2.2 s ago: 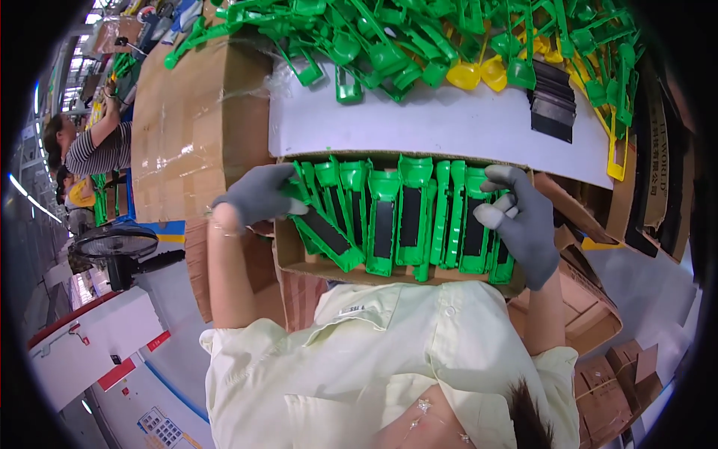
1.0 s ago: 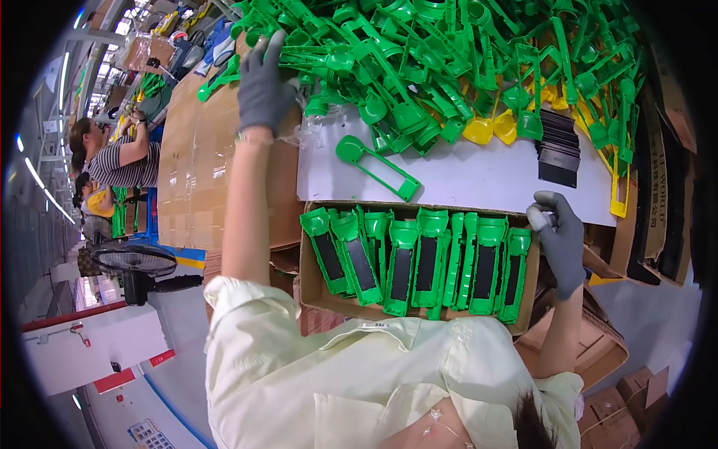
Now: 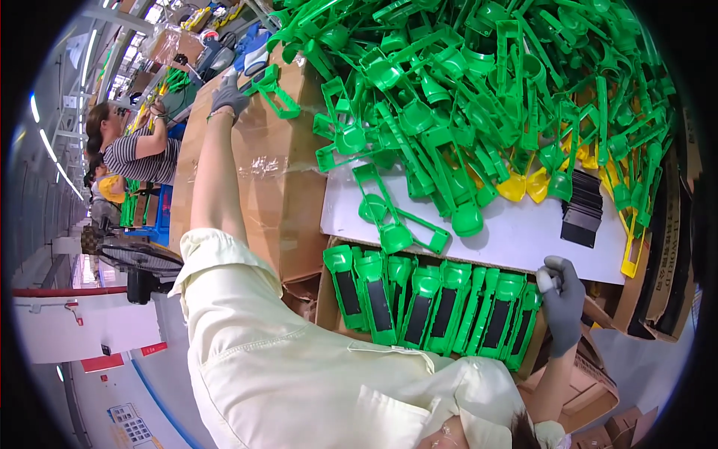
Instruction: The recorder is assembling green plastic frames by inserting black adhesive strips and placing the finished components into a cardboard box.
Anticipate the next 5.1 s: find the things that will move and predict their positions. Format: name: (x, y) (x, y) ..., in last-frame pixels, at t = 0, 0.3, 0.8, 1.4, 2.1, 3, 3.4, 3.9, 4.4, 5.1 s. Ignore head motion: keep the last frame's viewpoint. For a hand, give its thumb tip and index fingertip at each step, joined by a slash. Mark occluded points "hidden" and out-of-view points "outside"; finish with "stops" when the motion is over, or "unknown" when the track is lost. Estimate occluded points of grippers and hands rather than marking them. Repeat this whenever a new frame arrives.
green frame with black strip: (256, 84) (250, 83) (411, 285) (453, 303) (462, 308) (474, 310) (462, 321) (488, 328) (482, 329) (482, 329)
green plastic frame: (381, 208) (381, 208) (381, 208) (381, 208) (381, 208) (381, 208) (381, 208) (381, 208) (381, 208) (385, 233)
black adhesive strip: hidden hidden hidden hidden hidden hidden hidden hidden (576, 222) (522, 295)
left hand: (243, 90)/(236, 72) (243, 101)/(239, 89) (373, 244)/(388, 233) (413, 292)/(413, 245) (412, 276)/(437, 265) (419, 292)/(431, 286) (422, 304)/(434, 285) (488, 291)/(492, 274) (361, 190)/(347, 186) (358, 263)/(359, 238)
right hand: (542, 275)/(547, 263) (546, 272)/(549, 262) (491, 280)/(482, 230) (487, 313)/(487, 290) (496, 310)/(494, 289) (517, 332)/(524, 281) (528, 331)/(536, 289) (583, 263)/(585, 247) (569, 236)/(569, 217) (553, 292)/(554, 275)

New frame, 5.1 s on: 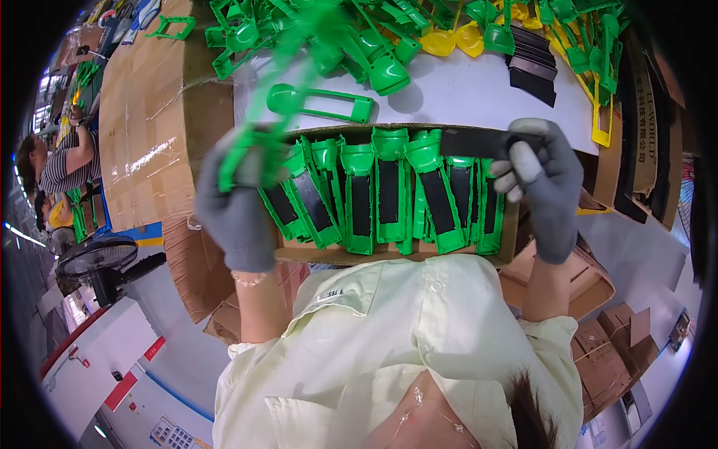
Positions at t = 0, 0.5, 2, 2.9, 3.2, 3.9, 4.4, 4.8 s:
green plastic frame: (320, 104) (320, 104) (320, 104) (286, 97) (391, 128) (425, 144) (448, 147) (437, 188)
green plastic frame: (275, 101) (423, 159) (482, 206) (470, 178) stops
black adhesive strip: (477, 143) (444, 162) (479, 218) (462, 188) stops
black adhesive strip: hidden hidden (531, 85) (554, 116) (457, 149) (432, 153) (452, 156) (435, 180)
left hand: (257, 149)/(253, 121) (378, 171)/(391, 146) (481, 178)/(488, 145) (267, 130)/(267, 112) (356, 158)/(364, 136) (404, 154)/(412, 130) (426, 160)/(430, 141) (421, 193)/(423, 180)
right hand: (518, 140)/(514, 122) (471, 159)/(465, 144) (544, 107)/(551, 96) (568, 128)/(567, 123) (491, 146)/(490, 133) (483, 133)/(480, 132) (496, 140)/(509, 128) (475, 195)/(479, 190)

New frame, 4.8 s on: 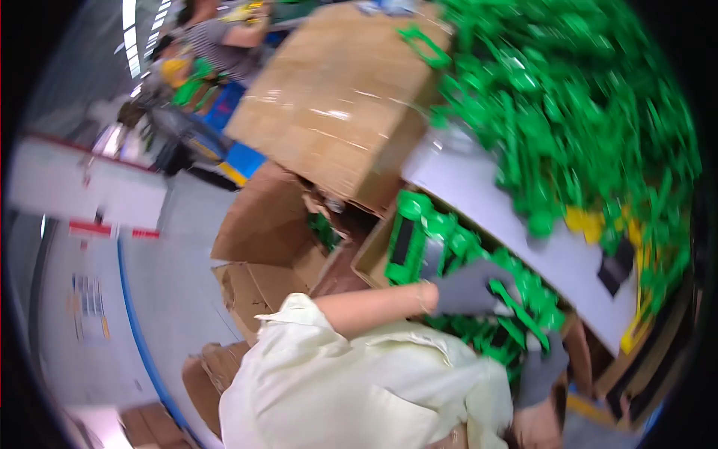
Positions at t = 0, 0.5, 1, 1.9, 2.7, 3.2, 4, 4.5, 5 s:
green plastic frame: (518, 314) (499, 313) (504, 311) stops
green plastic frame: (537, 187) (537, 187) (537, 187) (533, 248) (541, 299) (541, 298) (522, 311) (455, 283) (445, 276)
black adhesive strip: (524, 308) (498, 317) stops
black adhesive strip: hidden hidden (604, 274) (584, 299) (539, 319) (547, 312) (523, 315) (454, 285) (442, 281)
left hand: (509, 312)/(514, 304) (492, 293)/(493, 283) (512, 275)/(529, 248) (509, 245)/(517, 230) (529, 294)/(535, 280) (520, 289)/(529, 280) (513, 304)/(519, 293) (452, 259)/(459, 249) (484, 127)/(503, 107)
right hand: (532, 333)/(535, 331) (503, 343)/(513, 333) (604, 295)/(610, 288) (585, 317)/(586, 314) (555, 327)/(554, 321) (567, 324)/(565, 318) (549, 325)/(564, 315) (506, 344)/(524, 331) (569, 315)/(577, 310)

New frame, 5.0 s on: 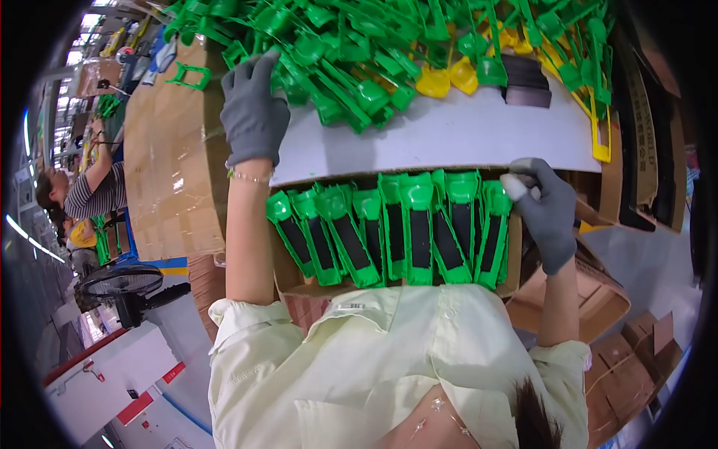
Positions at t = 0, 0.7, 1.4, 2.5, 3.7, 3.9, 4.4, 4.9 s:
green plastic frame: hidden (246, 66) (410, 132) (455, 190) (299, 245) (315, 218) stops
green plastic frame: hidden hidden hidden hidden hidden (270, 103) (269, 126) (273, 169)
black adhesive strip: hidden (520, 96) (522, 107) (467, 190) (308, 244) (321, 228) stops
left hand: (279, 89)/(279, 58) (242, 89)/(229, 92) (352, 169)/(361, 153) (421, 199)/(427, 185) (286, 231)/(286, 219) (280, 166)/(269, 138) (273, 102)/(262, 40) (282, 139)/(289, 65)
right hand: (507, 181)/(515, 169) (535, 117)/(539, 106) (524, 124)/(529, 105) (485, 183)/(485, 180) (470, 229)/(467, 190) (488, 208)/(487, 173) (527, 118)/(525, 98) (510, 128)/(517, 119)

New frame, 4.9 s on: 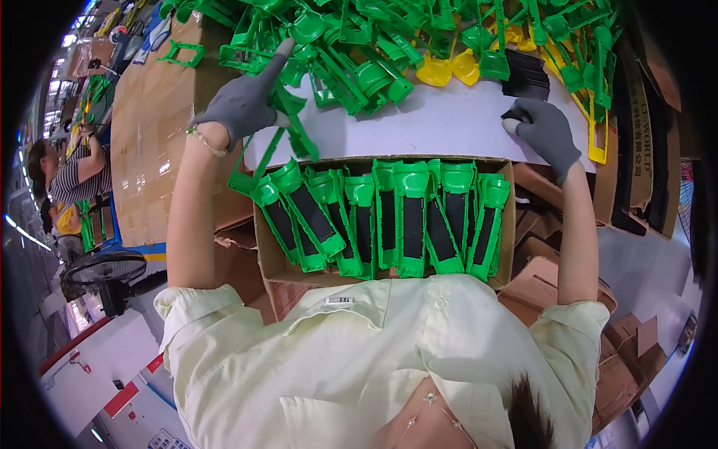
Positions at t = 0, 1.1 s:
green plastic frame: (265, 148) (300, 142)
green plastic frame: (296, 126) (488, 112)
black adhesive strip: (516, 114) (504, 141)
left hand: (275, 119)/(290, 42) (260, 118)/(257, 93)
right hand: (510, 124)/(517, 116) (536, 144)/(533, 131)

